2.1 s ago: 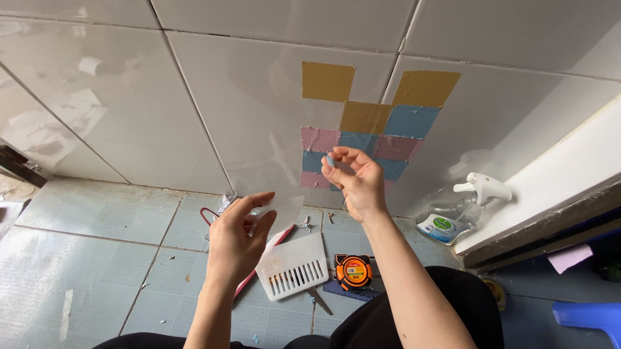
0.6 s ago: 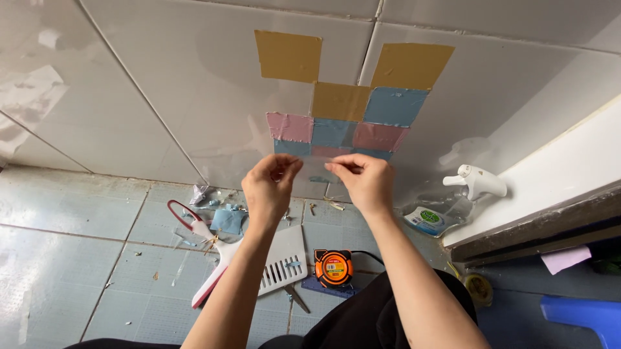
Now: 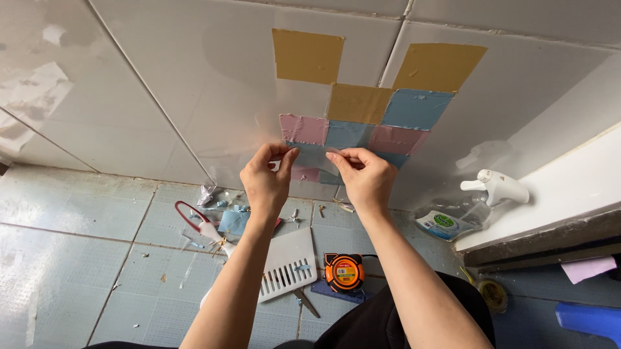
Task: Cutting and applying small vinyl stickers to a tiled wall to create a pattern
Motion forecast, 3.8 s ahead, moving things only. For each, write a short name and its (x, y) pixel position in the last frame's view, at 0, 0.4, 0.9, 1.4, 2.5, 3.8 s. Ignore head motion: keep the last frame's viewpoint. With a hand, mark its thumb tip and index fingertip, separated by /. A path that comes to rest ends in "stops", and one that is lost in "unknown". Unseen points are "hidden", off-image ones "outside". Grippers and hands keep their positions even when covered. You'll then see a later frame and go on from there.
clear transfer film sheet: (310, 159) (310, 160) (309, 159) (310, 158) (305, 158) (324, 160)
white slotted plastic scraper: (286, 264) (286, 264) (286, 264) (286, 264) (286, 264) (286, 182)
left hand: (295, 150)/(290, 153) (296, 148)/(290, 152) (296, 147)/(289, 151) (296, 145)/(288, 148) (294, 142)/(268, 148) (278, 195)/(267, 204)

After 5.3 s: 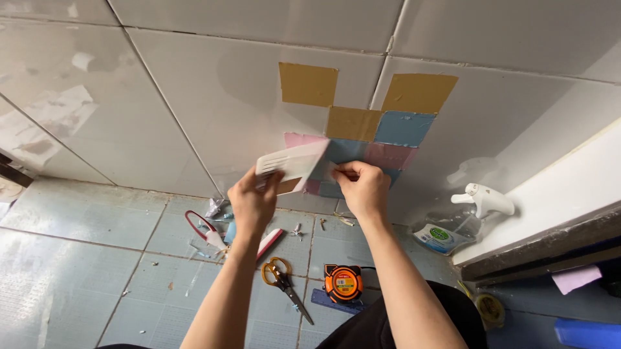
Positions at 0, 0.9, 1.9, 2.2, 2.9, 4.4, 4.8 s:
clear transfer film sheet: (327, 171) (340, 173) (332, 176) (326, 167) (328, 171) hidden hidden
white slotted plastic scraper: (291, 167) (315, 170) (291, 169) (299, 190) (266, 174) (319, 206) (319, 201)
left hand: (287, 169)/(275, 176) (307, 179)/(299, 186) (286, 174)/(274, 180) (285, 202)/(284, 195) (258, 184)/(258, 183) (300, 193)/(289, 206) (300, 188)/(288, 200)
right hand: (335, 174)/(337, 167) (339, 169)/(344, 164) (341, 183)/(351, 177) (335, 168)/(343, 176) (347, 175)/(353, 184) (340, 199)/(347, 199) (340, 196)/(347, 193)

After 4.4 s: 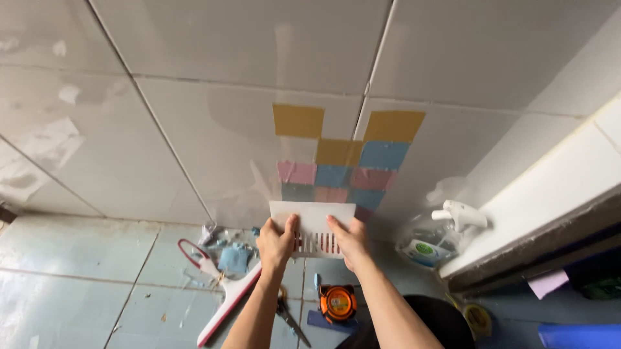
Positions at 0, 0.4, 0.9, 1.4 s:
white slotted plastic scraper: (312, 228) (312, 222) (308, 221) (312, 212)
left hand: (293, 216)/(283, 229) (293, 211)/(282, 223) (291, 213)/(280, 227) (296, 202)/(283, 216)
right hand: (331, 220)/(337, 219) (331, 217)/(337, 214) (330, 218)/(335, 217) (330, 209)/(337, 206)

